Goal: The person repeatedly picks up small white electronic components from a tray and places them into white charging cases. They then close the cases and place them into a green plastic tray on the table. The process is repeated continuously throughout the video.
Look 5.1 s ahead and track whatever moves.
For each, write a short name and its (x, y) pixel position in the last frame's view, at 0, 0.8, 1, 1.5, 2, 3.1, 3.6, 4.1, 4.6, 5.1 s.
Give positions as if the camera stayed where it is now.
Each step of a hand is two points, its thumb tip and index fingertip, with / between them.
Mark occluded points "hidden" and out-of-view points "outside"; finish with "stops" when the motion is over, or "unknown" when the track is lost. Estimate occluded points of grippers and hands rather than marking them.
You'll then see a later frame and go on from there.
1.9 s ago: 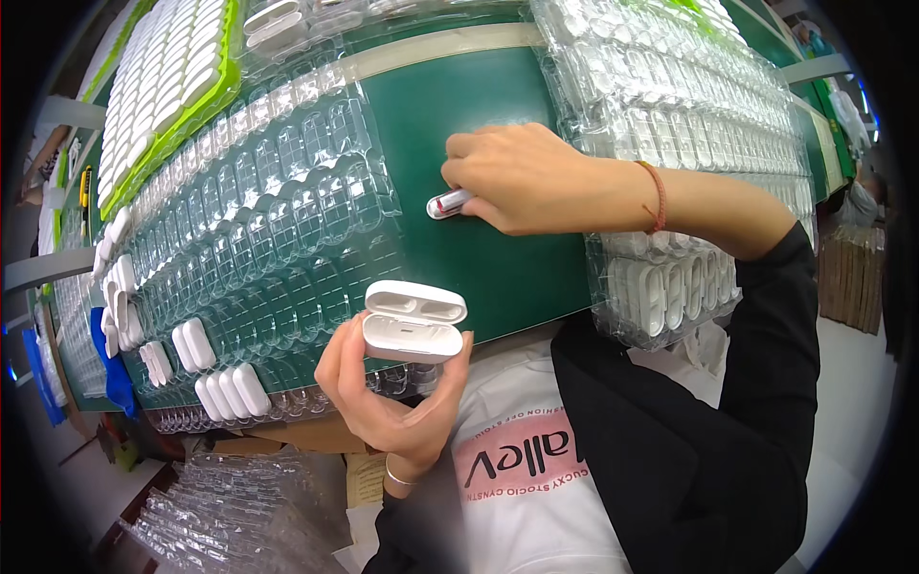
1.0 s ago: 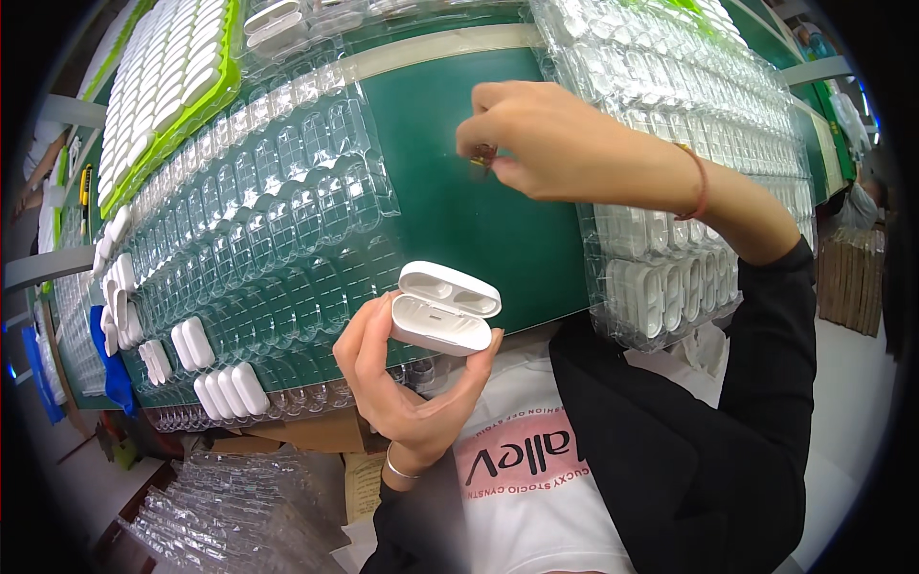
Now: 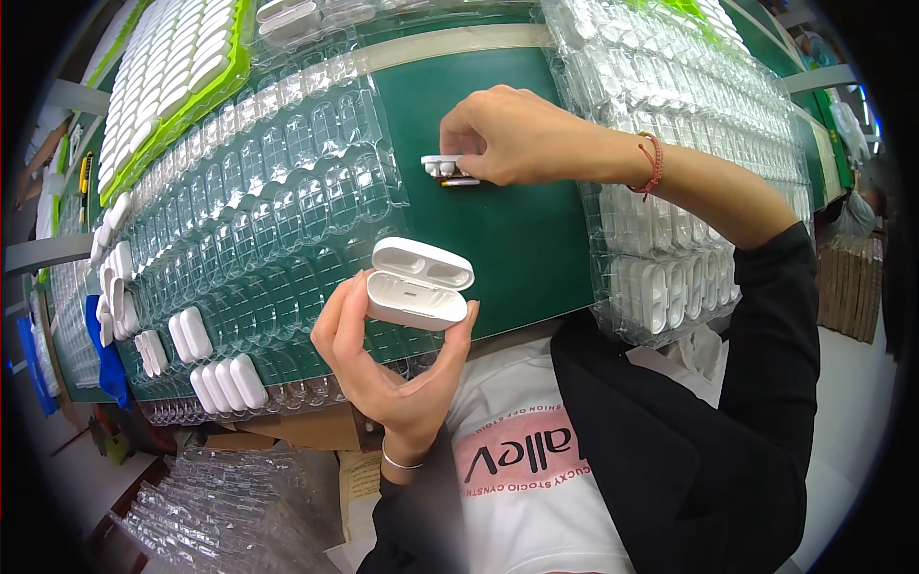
white charging case with hinged lid: (419, 290) (446, 275) (446, 272) (445, 276) (449, 282) (444, 282) (437, 282) (440, 281) (437, 277) (428, 267)
white electronic insert with battery: (451, 169) (444, 259) (445, 259) (445, 266) (447, 271) (442, 269) (439, 273) (441, 268) (436, 274) (423, 260)
left hand: (453, 309)/(363, 277) (495, 287)/(399, 261) (493, 283)/(399, 259) (487, 287)/(403, 268) (492, 291)/(408, 270) (486, 283)/(403, 279) (480, 289)/(393, 278) (481, 286)/(396, 268) (476, 285)/(398, 269) (474, 273)/(378, 250)
right hand: (466, 165)/(470, 160) (488, 278)/(471, 263) (491, 271)/(463, 258) (489, 275)/(468, 265) (485, 288)/(486, 276) (485, 273)/(485, 264) (486, 273)/(474, 268) (479, 282)/(485, 271) (472, 288)/(470, 281) (483, 277)/(449, 262)

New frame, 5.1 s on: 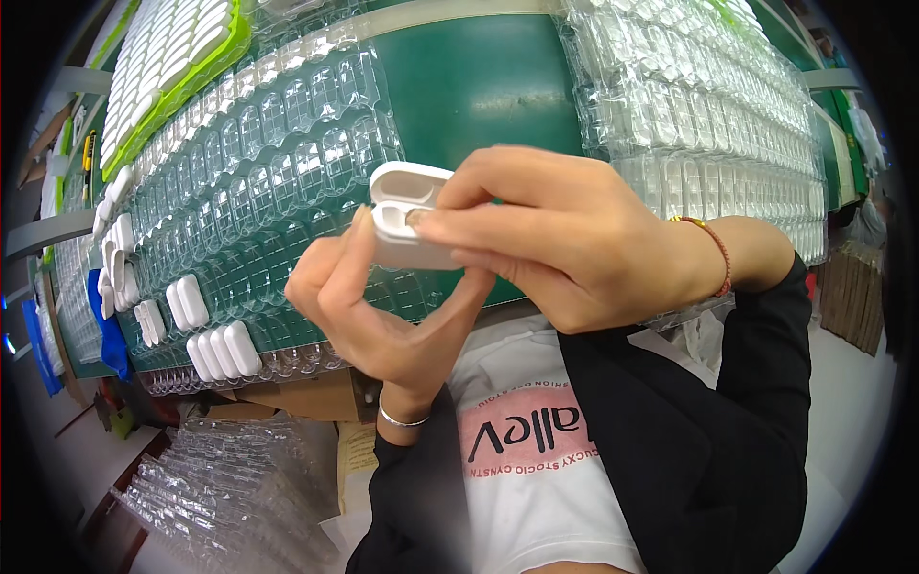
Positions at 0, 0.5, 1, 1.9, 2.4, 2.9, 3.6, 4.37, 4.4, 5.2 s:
white charging case with hinged lid: (418, 230) (488, 299) (491, 388) (500, 342) (527, 346) (513, 349) (487, 329) (521, 345) (520, 345) (509, 343)
white electronic insert with battery: (412, 222) hidden hidden hidden (536, 354) hidden hidden (526, 353) (526, 353) (518, 351)
left hand: (470, 239)/(364, 211) (520, 393)/(360, 281) (470, 405)/(476, 366) (498, 353)/(500, 335) (526, 359)/(529, 357) (505, 360)/(508, 330) (484, 334)/(480, 310) (498, 389)/(489, 337) (495, 388)/(486, 333) (497, 363)/(501, 339)
right hand: (476, 241)/(437, 223) (500, 334)/(481, 286) (515, 392)/(496, 368) (516, 343)/(508, 336) (559, 334)/(538, 357) (540, 352)/(521, 332) (506, 321)/(495, 298) (527, 377)/(526, 341) (525, 376)/(524, 340) (523, 380)/(517, 343)

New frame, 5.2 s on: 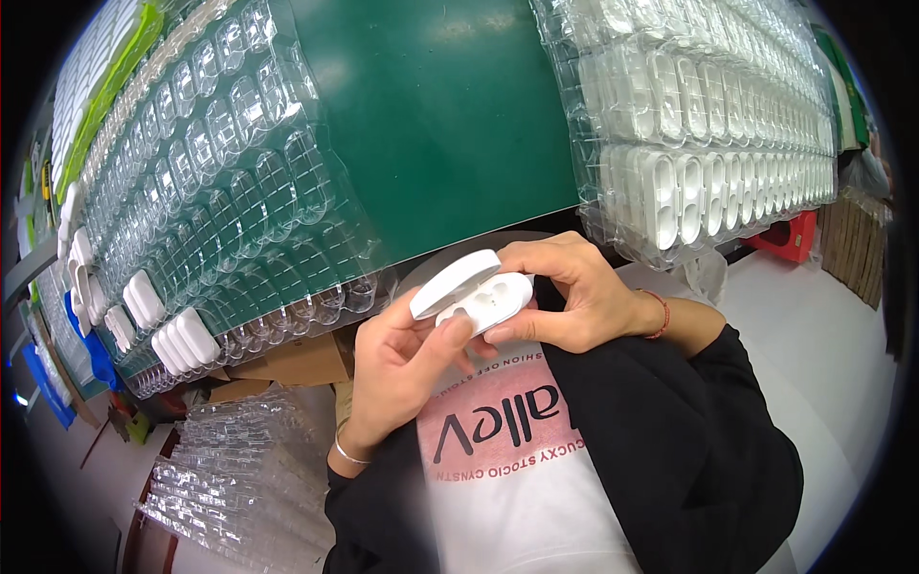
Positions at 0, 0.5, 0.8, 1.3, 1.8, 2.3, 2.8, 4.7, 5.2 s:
white charging case with hinged lid: (472, 294) (473, 288) (473, 290) (487, 293) (471, 294) (456, 289) (511, 280) hidden hidden
left hand: (458, 321)/(465, 289) (487, 305)/(477, 271) (467, 309)/(486, 279) (482, 348)/(471, 283) (442, 327)/(441, 268) (424, 318)/(365, 235) (487, 302)/(436, 230) (358, 205)/(348, 161) (321, 223)/(318, 196)
right hand: (494, 339)/(483, 293) (496, 291)/(477, 259) (531, 266)/(499, 308) (535, 292)/(483, 269) (495, 341)/(470, 276) (474, 319)/(458, 266) (522, 310)/(507, 232) unknown

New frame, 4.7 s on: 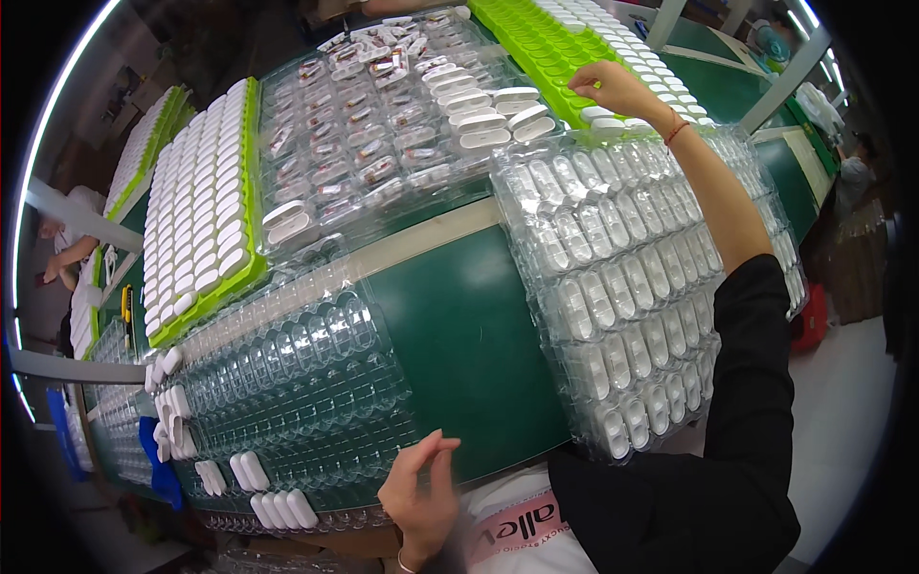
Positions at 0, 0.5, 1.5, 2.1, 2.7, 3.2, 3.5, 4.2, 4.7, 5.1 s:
white electronic insert with battery: hidden hidden hidden (311, 70) (336, 115) (361, 213) (433, 402) (443, 454) (446, 467) (446, 461)
left hand: (440, 454)/(435, 433) (419, 462)/(418, 449) (361, 413)/(362, 402) (365, 414)/(364, 402) (368, 436)/(369, 421) (407, 455)/(406, 441) (430, 443)/(385, 400) (474, 468)/(430, 454) (476, 486)/(427, 461) (467, 476)/(433, 444)
right hand: (577, 90)/(572, 87) (370, 103)/(365, 103) (326, 72)/(328, 64) (318, 79)/(319, 70) (348, 127)/(344, 123) (375, 225)/(371, 224) (454, 419)/(449, 398) (441, 446)/(467, 458) (469, 456)/(448, 451) (469, 453)/(453, 439)

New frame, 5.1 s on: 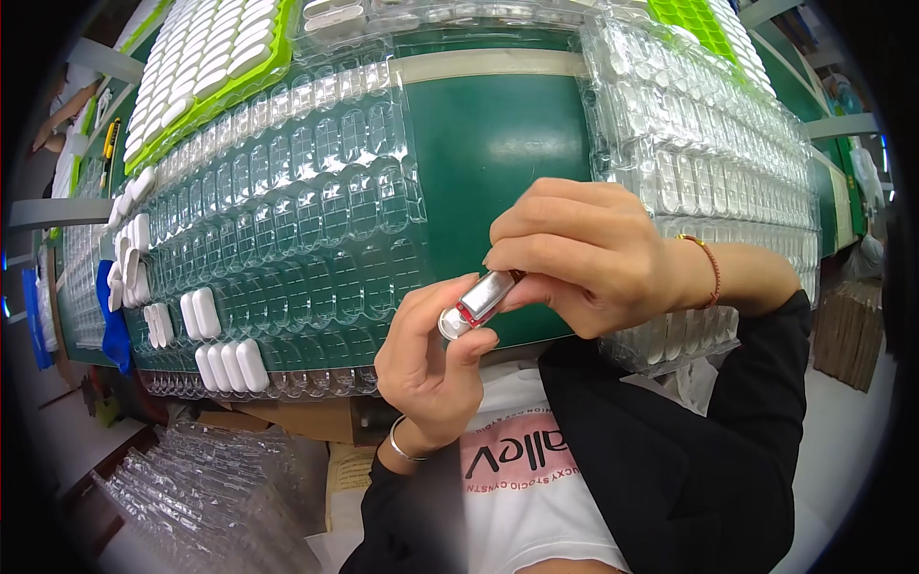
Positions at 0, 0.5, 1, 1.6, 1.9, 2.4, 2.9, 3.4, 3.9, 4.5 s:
white electronic insert with battery: (477, 304) (481, 298) (497, 214) (494, 203) stops
white charging case body: (207, 311) (207, 311) (204, 305) (479, 326) (550, 337) (555, 345) (554, 365) (584, 363) (533, 328) (551, 324)
white oval case lid: hidden hidden hidden (678, 328) (678, 328) (678, 328) (676, 327) (641, 324) (642, 297) (642, 294)
left hand: (501, 332)/(461, 280) (512, 314)/(472, 269) (204, 317)/(189, 312) (472, 341)/(465, 293) (549, 352)/(557, 308) (557, 361)/(557, 310) (554, 382)/(557, 330) (586, 379)/(592, 329) (538, 349)/(518, 283) (553, 349)/(542, 283)
right hand: (510, 298)/(506, 265) (509, 292)/(497, 272) (505, 210)/(498, 191) (741, 283)/(738, 281) (778, 274)/(778, 272) (698, 337)/(711, 328) (674, 341)/(689, 334) (644, 336)/(625, 311) (646, 298)/(605, 279) (636, 300)/(597, 278)

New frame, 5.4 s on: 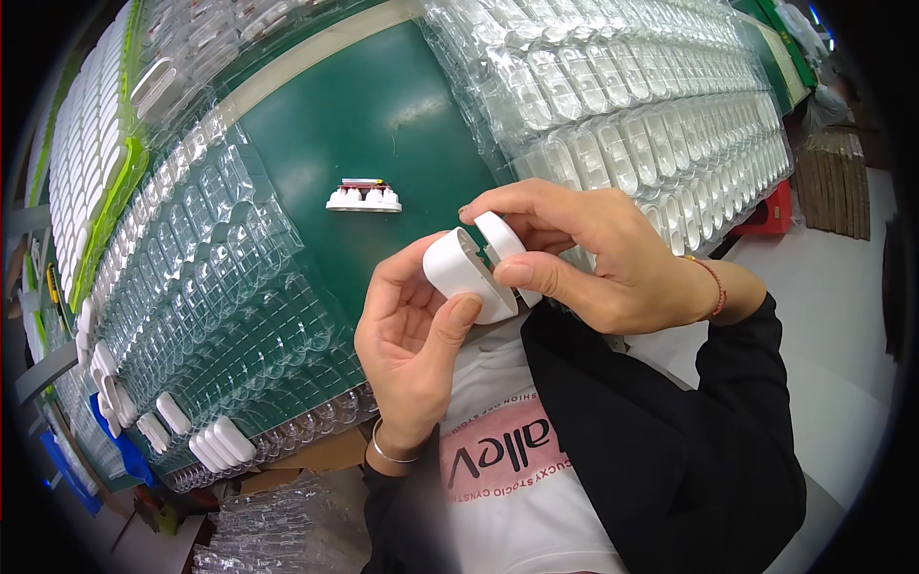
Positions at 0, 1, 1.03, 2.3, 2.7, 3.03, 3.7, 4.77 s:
white electronic insert with battery: (363, 197) (363, 197) (363, 197) (363, 197) (363, 197) (363, 189) (373, 193) (358, 315)
white charging case body: (468, 277) (471, 304) (471, 304) (454, 318) (373, 368) (369, 373) (366, 335) (375, 330)
white oval case lid: (508, 254) (505, 273) (504, 273) (471, 278) (382, 328) (384, 343) (376, 298) (349, 278)
left hand: (473, 301)/(434, 235) (459, 329)/(445, 258) (459, 329)/(445, 257) (498, 338)/(405, 275) (439, 365)/(307, 342) (431, 389)/(317, 337) (424, 344)/(302, 303) (422, 305)/(310, 330)
right hand: (501, 272)/(482, 220) (497, 277)/(469, 259) (495, 279)/(467, 259) (485, 321)/(486, 310) (396, 219)/(399, 212) (388, 185)/(375, 192) (380, 194)/(393, 183) (399, 313)/(385, 309)

